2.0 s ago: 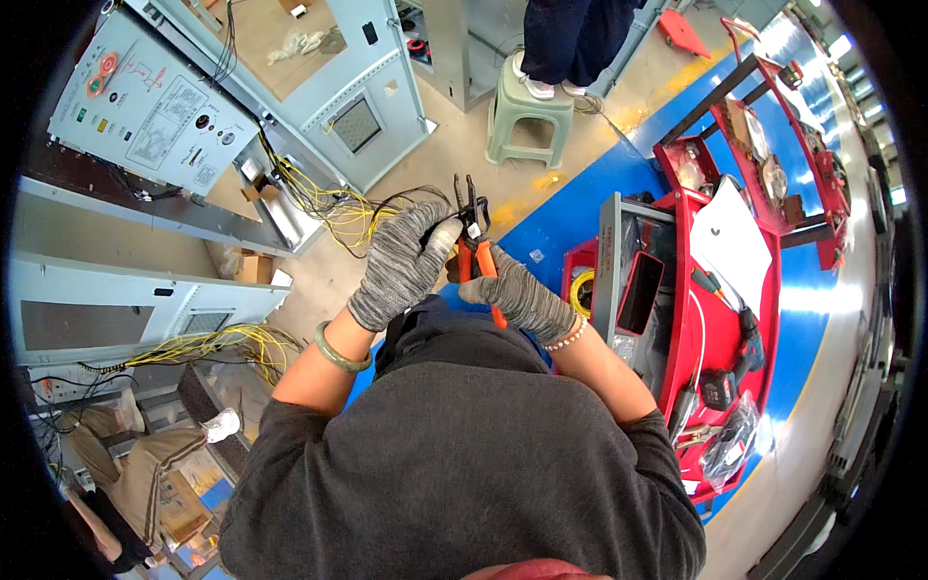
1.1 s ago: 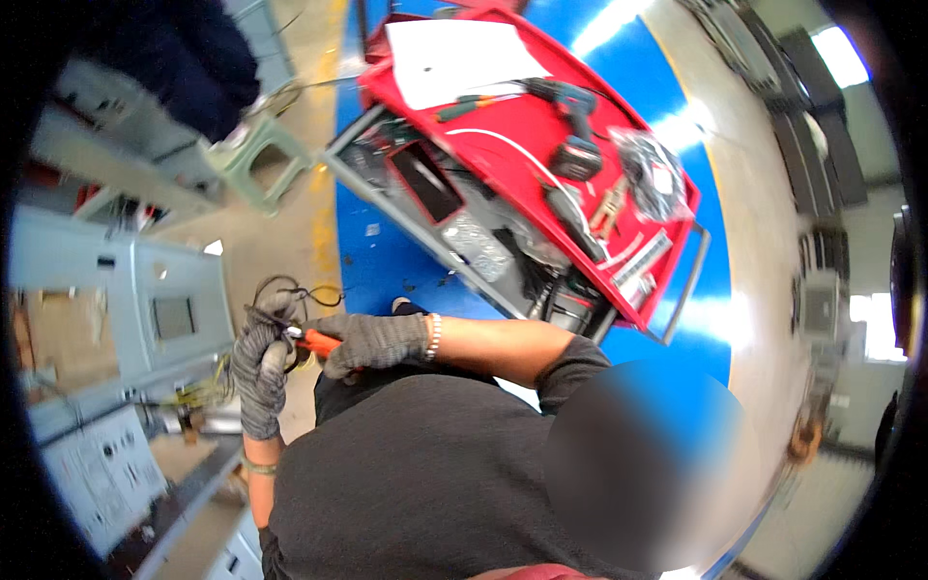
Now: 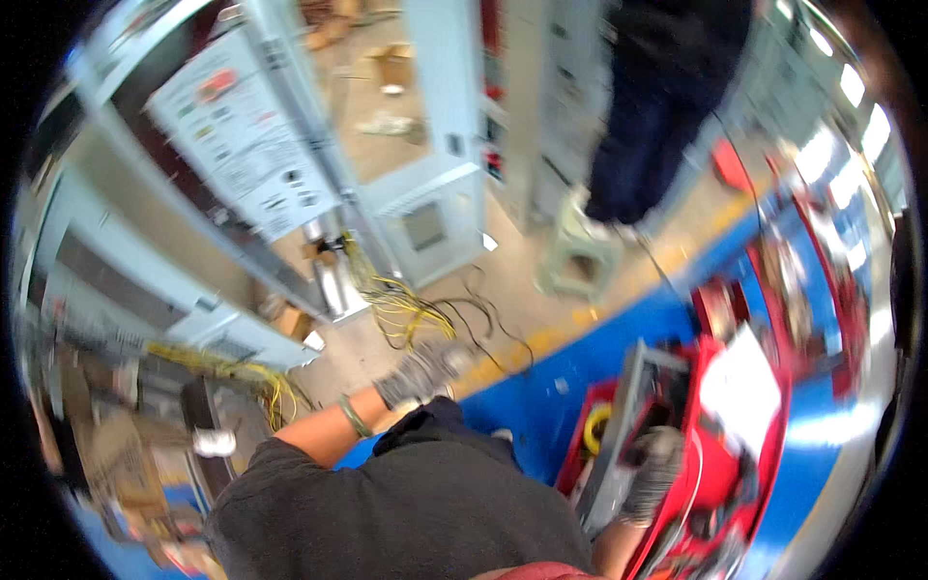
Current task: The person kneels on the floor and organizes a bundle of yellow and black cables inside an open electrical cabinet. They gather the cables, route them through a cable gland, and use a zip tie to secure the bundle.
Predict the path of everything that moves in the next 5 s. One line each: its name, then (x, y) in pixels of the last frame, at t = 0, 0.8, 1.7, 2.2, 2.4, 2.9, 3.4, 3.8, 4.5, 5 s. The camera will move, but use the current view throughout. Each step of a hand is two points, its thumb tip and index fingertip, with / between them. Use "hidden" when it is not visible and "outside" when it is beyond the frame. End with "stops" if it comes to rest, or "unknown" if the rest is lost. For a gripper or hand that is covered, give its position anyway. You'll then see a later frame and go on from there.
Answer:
black spiral cable wrap strip: hidden (285, 307) (230, 212) (216, 187) (193, 178) (157, 148) (172, 153) (173, 141) (175, 147) (171, 150)
black and yellow cable bundle: (218, 215) (218, 215) (175, 169) (179, 158) (180, 155) (158, 160) (154, 163) (157, 164) (154, 171) (150, 160)
left hand: (464, 370)/(473, 351) (274, 326)/(286, 323) (176, 117)/(175, 116) (184, 109)/(179, 112) (184, 109)/(182, 110) (171, 114)/(175, 112) (167, 113)/(168, 113) (171, 114)/(172, 117) (167, 119)/(159, 112) (161, 116)/(163, 114)
right hand: (666, 435)/(652, 443) (291, 294)/(301, 298) (239, 181)/(247, 180) (226, 161)/(229, 158) (202, 156)/(202, 151) (148, 110)/(146, 108) (155, 112)/(159, 104) (163, 104)/(164, 101) (160, 107)/(155, 109) (167, 100)/(167, 98)

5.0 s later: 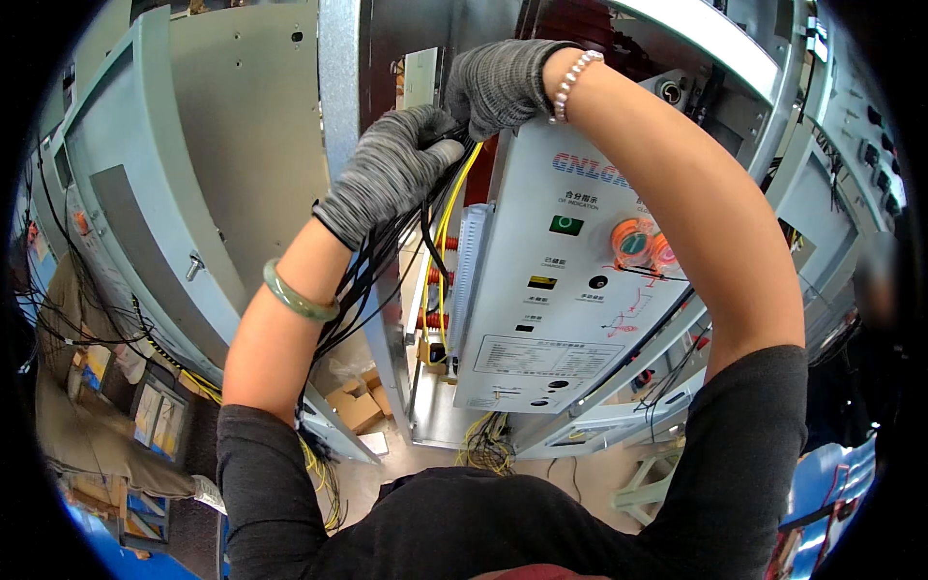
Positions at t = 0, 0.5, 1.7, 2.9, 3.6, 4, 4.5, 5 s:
black spiral cable wrap strip: (428, 232) (418, 216) (451, 222) (452, 243) (458, 161) (521, 329) (469, 286) (515, 277)
black and yellow cable bundle: (389, 244) (372, 232) (389, 289) (413, 263) (405, 264) (402, 274) (416, 292) (419, 301)
left hand: (456, 146)/(453, 138) (449, 140)/(444, 148) (463, 164)/(448, 154) (455, 157)/(448, 140) (442, 163)/(460, 154) (458, 154)/(462, 157) (470, 164)/(481, 150) (471, 162)/(481, 128)
right hand: (486, 121)/(479, 112) (480, 121)/(481, 108) (471, 139)/(479, 120) (457, 126)/(456, 117) (459, 186)/(470, 157) (486, 171)/(491, 142) (489, 135)/(505, 120) (501, 125)/(509, 105)

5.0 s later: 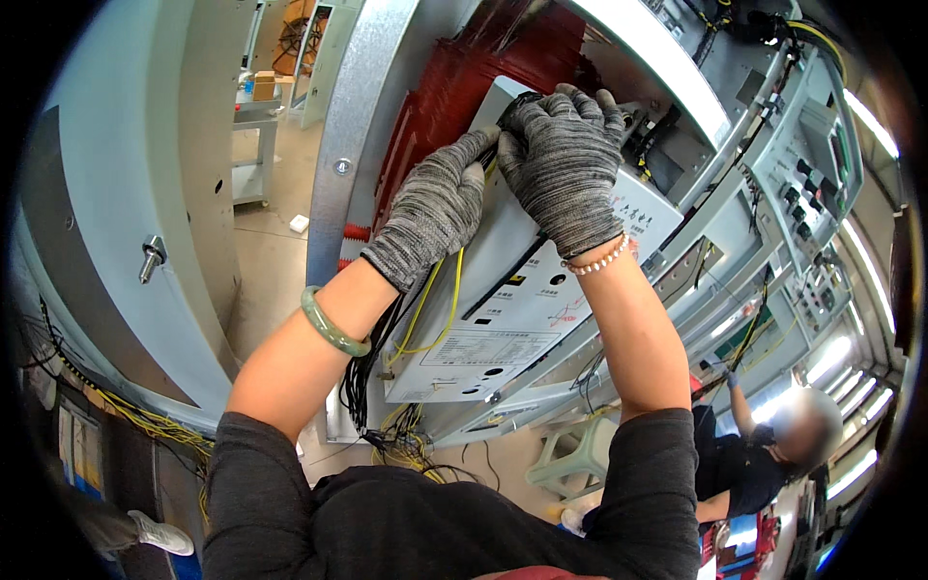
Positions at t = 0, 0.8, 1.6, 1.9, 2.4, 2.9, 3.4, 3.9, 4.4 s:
black spiral cable wrap strip: (508, 275) (519, 278) hidden hidden hidden hidden (483, 275) hidden hidden
black and yellow cable bundle: (406, 297) (379, 240) (374, 253) (441, 266) (428, 292) (391, 248) (382, 221) (378, 254) (414, 253)
left hand: (476, 163)/(486, 131) (525, 110)/(499, 145) (518, 118)/(484, 121) (488, 130)/(489, 123) (481, 104)/(472, 92) (543, 104)/(500, 100) (504, 114)/(473, 90) (506, 128)/(479, 105) (470, 117)/(476, 107)
right hand: (514, 134)/(524, 117) (520, 129)/(523, 115) (398, 180)/(412, 146) (437, 199)/(431, 194) (444, 164)/(436, 174) (455, 103)/(481, 96) (498, 106)/(459, 88) (418, 165)/(403, 164) (472, 144)/(451, 138)

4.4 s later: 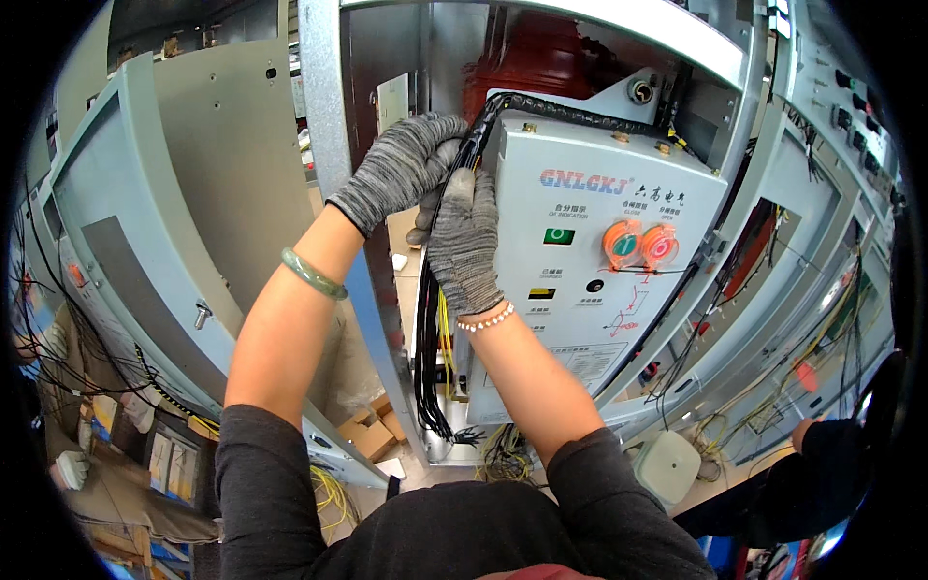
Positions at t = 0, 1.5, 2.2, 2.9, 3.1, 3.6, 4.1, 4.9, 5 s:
black spiral cable wrap strip: hidden hidden hidden (531, 273) (504, 235) (452, 273) (388, 322) hidden hidden
black and yellow cable bundle: (431, 283) (422, 298) (433, 312) (408, 288) (402, 300) (444, 320) (413, 321) (441, 316) (440, 318)
left hand: (454, 143)/(461, 131) (491, 157)/(470, 133) (447, 145)/(429, 137) (480, 161)/(450, 141) (479, 157)/(463, 131) (452, 160)/(454, 144) (493, 215)/(459, 188) (460, 172)/(459, 147) (457, 170)/(457, 143)
right hand: (456, 169)/(445, 168) (463, 178)/(427, 203) (445, 187)/(465, 177) (480, 152)/(448, 149) (442, 192)/(434, 179) (444, 190)/(457, 173) (471, 181)/(441, 178) (441, 206)/(442, 209) (440, 201)/(443, 205)

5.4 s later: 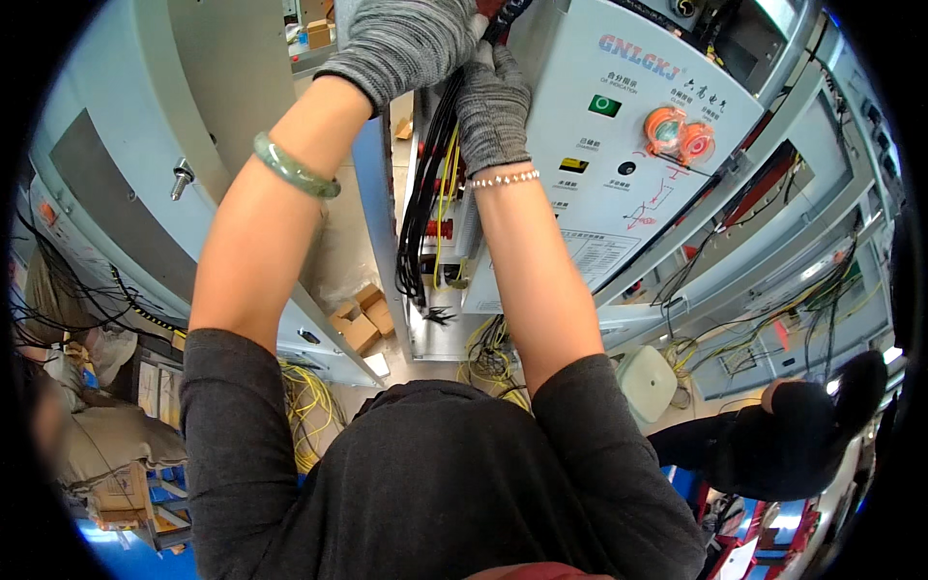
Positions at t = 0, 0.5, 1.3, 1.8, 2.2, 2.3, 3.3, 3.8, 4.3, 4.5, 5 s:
black spiral cable wrap strip: hidden (533, 75) hidden hidden (516, 139) hidden hidden (530, 129) (505, 119) (517, 117) (513, 128)
black and yellow cable bundle: (432, 159) (434, 177) (461, 202) (441, 210) (415, 186) (411, 194) (441, 198) (422, 181) (441, 166) (438, 155) (458, 150)
left hand: (484, 24)/(460, 22) (517, 35)/(480, 23) (487, 43)/(479, 30) (537, 82)/(504, 71) (507, 41)/(480, 37) (508, 39)/(481, 24) (522, 82)/(493, 66) (505, 56)/(474, 43) (506, 56)/(487, 53) (505, 58)/(488, 53) (524, 69)/(506, 71)
right hand: (481, 39)/(468, 44) (504, 35)/(475, 34) (461, 79)/(464, 86) (495, 55)/(475, 48) (479, 61)/(445, 69) (446, 89)/(439, 90) (476, 63)/(479, 54) (486, 65)/(466, 75) outside outside outside

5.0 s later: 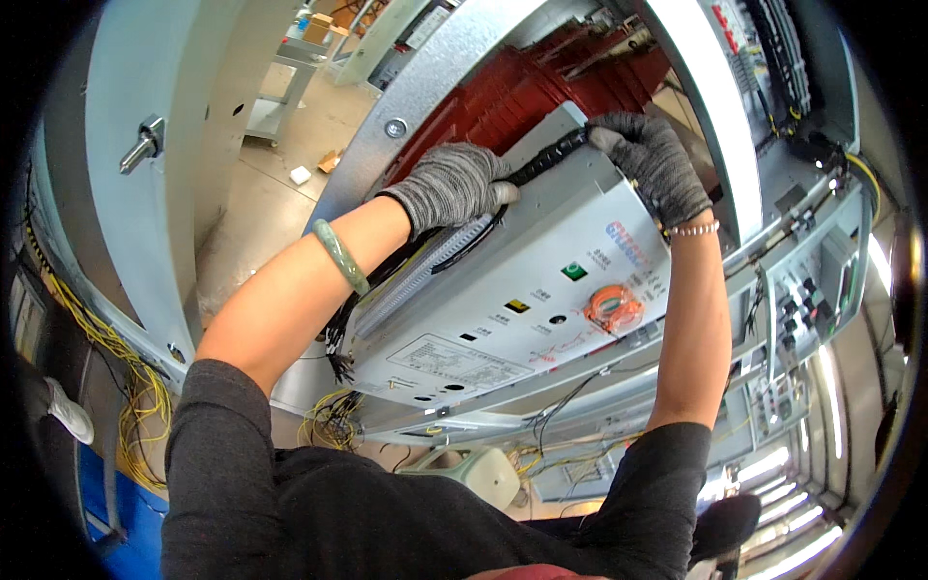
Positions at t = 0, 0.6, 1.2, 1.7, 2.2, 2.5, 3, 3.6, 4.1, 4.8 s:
black spiral cable wrap strip: (473, 244) (463, 241) (484, 243) (489, 198) hidden hidden hidden (483, 180) (461, 180) (424, 179)
black and yellow cable bundle: (413, 244) (404, 248) (396, 255) (411, 241) (412, 242) (413, 252) (404, 259) (393, 266) (407, 245) (406, 237)
left hand: (514, 196)/(491, 185) (496, 192)/(486, 170) (489, 186)/(481, 158) (472, 178)/(481, 150) (475, 169)/(474, 154) (488, 182)/(486, 167) (487, 173)/(480, 160) (490, 192)/(483, 172) (466, 169)/(463, 164) (350, 318)/(332, 289)
right hand: (595, 136)/(594, 129) (580, 127)/(581, 116) (525, 153)/(518, 143) (531, 156)/(534, 146) (542, 164)/(540, 157) (551, 169)/(543, 174) (542, 165)/(533, 163) (528, 179)/(526, 169) (512, 183)/(507, 169) (518, 181)/(526, 176)

